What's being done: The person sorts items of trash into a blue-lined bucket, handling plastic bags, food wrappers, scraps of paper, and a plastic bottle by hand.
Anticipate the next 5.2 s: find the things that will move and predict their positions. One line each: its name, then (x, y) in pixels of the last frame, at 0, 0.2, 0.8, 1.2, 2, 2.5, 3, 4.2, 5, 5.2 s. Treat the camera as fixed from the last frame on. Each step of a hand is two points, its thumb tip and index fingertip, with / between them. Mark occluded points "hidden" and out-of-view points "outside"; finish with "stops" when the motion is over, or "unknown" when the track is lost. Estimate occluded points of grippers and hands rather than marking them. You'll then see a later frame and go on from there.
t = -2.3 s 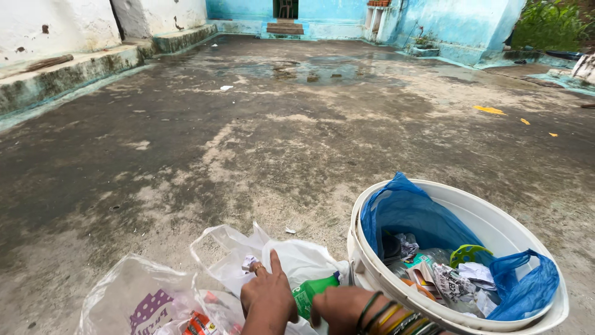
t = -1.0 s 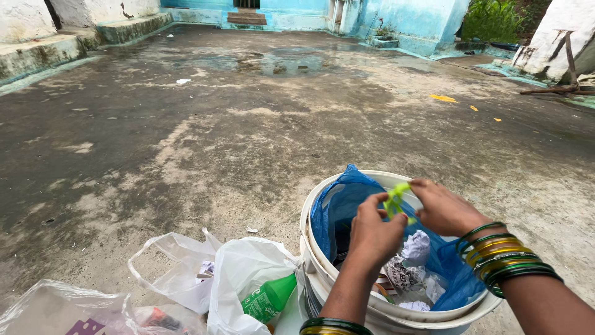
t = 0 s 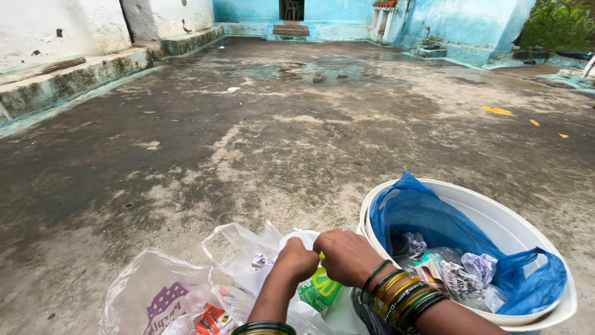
crumpled black-and-white printed paper: (457, 279) (457, 279) (451, 277) (445, 217) (432, 149) (375, 154) (312, 179) hidden (261, 255) (261, 255)
white plastic bag: (311, 293) (319, 299) (312, 267) stops
left hand: (315, 258)/(301, 251) (327, 242)/(322, 236) (428, 222)/(420, 209) (462, 238)/(435, 206) (421, 135)/(415, 149) (369, 156)/(368, 152) (300, 176)/(300, 168) (259, 205)/(244, 205) (453, 208)/(433, 197) (475, 222)/(455, 210)
right hand: (326, 263)/(320, 253) (329, 246)/(313, 234) (460, 278)/(458, 261) (446, 210)/(436, 199) (434, 152)/(426, 145) (380, 173)/(365, 145) (319, 172)/(307, 147) (260, 216)/(254, 199) (461, 249)/(453, 230) (499, 275)/(487, 266)

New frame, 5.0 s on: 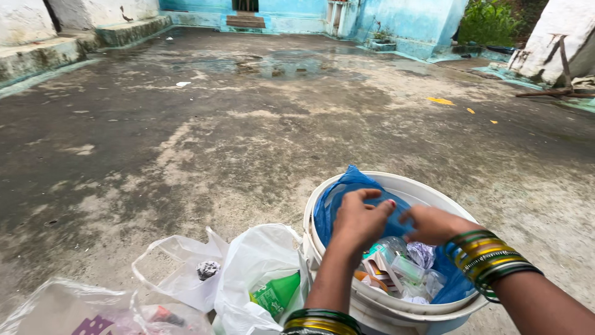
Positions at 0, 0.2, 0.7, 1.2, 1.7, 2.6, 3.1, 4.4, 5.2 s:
crumpled lavender paper: (421, 253) (418, 253) (409, 233) (370, 173) (360, 151) (351, 169) (336, 180) (353, 142) (339, 135)
left hand: (392, 205)/(376, 194) (413, 216)/(397, 205) (409, 214)/(391, 200) (369, 187)/(355, 163) (364, 173)/(341, 134) (302, 144)/(311, 133) (288, 118)/(284, 108) (329, 124)/(301, 93) (317, 129)/(316, 120)
right hand: (406, 241)/(398, 223) (440, 262)/(430, 254) (414, 225)/(418, 215) (388, 153)/(379, 134) (390, 132)/(387, 111) (354, 138)/(362, 116) (350, 213)/(326, 168) (367, 131)/(362, 96) (344, 131)/(327, 104)

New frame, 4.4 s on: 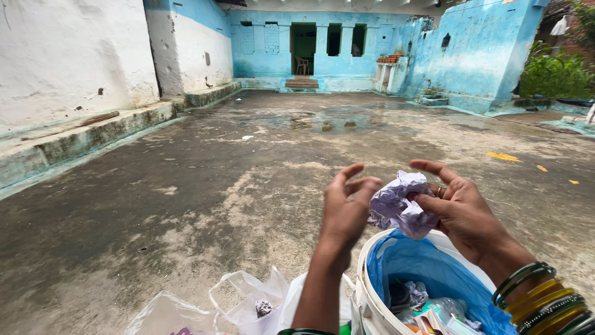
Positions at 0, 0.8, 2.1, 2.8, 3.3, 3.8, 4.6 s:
crumpled lavender paper: (403, 205) (391, 199) (292, 231) (264, 293) (264, 303) (263, 312) (263, 312)
crumpled pale lilac paper: hidden hidden hidden hidden hidden (415, 294) (422, 271)
left hand: (383, 190)/(359, 164) (372, 195)/(372, 187) (274, 237)/(278, 226) (239, 275)/(231, 263) (279, 258)/(275, 248) (398, 251)/(389, 237) (424, 260)/(416, 246)
right hand: (416, 196)/(411, 166) (395, 197)/(381, 174) (294, 243)/(283, 218) (255, 300)/(250, 282) (281, 260)/(275, 248) (406, 263)/(401, 255) (435, 281)/(435, 271)

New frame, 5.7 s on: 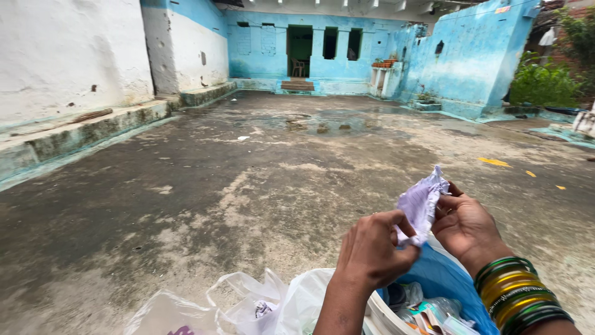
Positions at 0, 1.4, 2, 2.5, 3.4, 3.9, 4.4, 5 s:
crumpled pale lilac paper: (421, 207) (392, 211) (371, 207) (360, 206) (281, 262) hidden hidden (269, 307)
left hand: (410, 243)/(407, 236) (392, 210)/(378, 188) (357, 205)/(361, 196) (357, 217)/(350, 198) (261, 263)/(256, 253) (263, 268)/(254, 258) (303, 252)/(294, 244) (439, 270)/(426, 256)
right hand: (440, 188)/(440, 178) (402, 206)/(388, 193) (380, 224)/(366, 184) (362, 200)/(350, 191) (272, 261)/(266, 256) (270, 290)/(271, 263) (303, 255)/(290, 242) (427, 285)/(409, 268)

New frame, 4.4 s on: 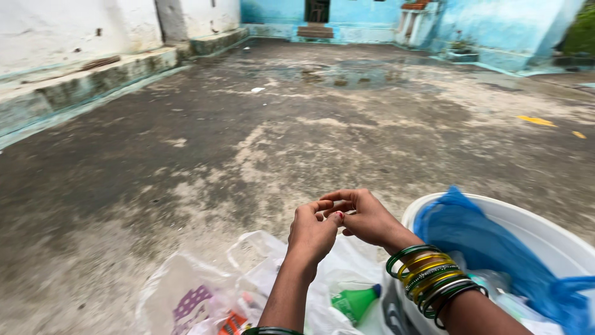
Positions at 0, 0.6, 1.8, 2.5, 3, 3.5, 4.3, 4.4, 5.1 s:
clear plastic bottle with teal label: (485, 282) (485, 282) (485, 282) (479, 271) (476, 255) (484, 227) (378, 247) (368, 254) (358, 283)
white plastic bag: (349, 284) (349, 284) (349, 284) (349, 284) (349, 284) (349, 284) (362, 327) (359, 326) (378, 283)
left hand: (338, 215)/(325, 205) (500, 239)/(480, 223) (503, 309)/(466, 283) (487, 293)/(467, 269) (495, 298)/(452, 253) (491, 228)/(449, 200) (333, 301)/(326, 288) (329, 299)/(324, 293) (340, 312)/(333, 257)
right hand: (336, 217)/(320, 203) (476, 254)/(454, 234) (491, 277)/(505, 258) (469, 266)/(475, 260) (479, 238)/(477, 236) (483, 206)/(486, 177) (375, 238)/(389, 179) (367, 252)/(376, 203) (348, 329)/(328, 306)

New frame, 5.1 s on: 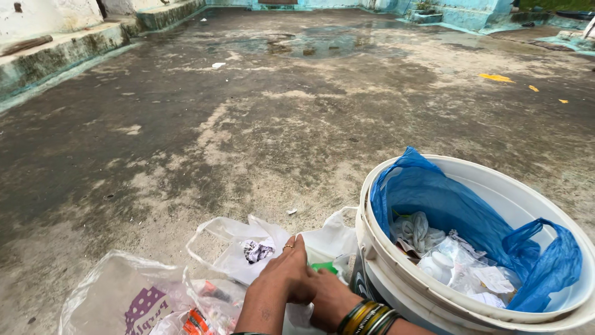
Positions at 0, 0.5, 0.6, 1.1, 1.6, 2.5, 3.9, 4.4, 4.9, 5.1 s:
small white and yellow plastic container: (435, 267) (435, 267) (435, 267) (435, 267) (429, 253) (391, 158) (304, 272) (308, 286) (337, 290) hidden
white plastic bag: (325, 261) (339, 269) (347, 291) (347, 291) (347, 291) (347, 291) (311, 297) (320, 281) (337, 284) (337, 284)
left hand: (298, 291)/(290, 235) (306, 264)/(293, 223) (314, 228)/(303, 198) (415, 197)/(405, 180) (441, 215)/(427, 199) (366, 161)/(351, 142) (293, 278)/(281, 262) (305, 276)/(288, 258) (350, 193)/(345, 165) (410, 187)/(408, 167)
right hand: (312, 306)/(291, 285) (319, 291)/(311, 288) (320, 277)/(317, 272) (421, 252)/(413, 240) (427, 247)/(428, 232) (383, 150)/(380, 136) (307, 288)/(311, 267) (311, 297)/(303, 284) (354, 215)/(335, 192) (416, 212)/(401, 199)

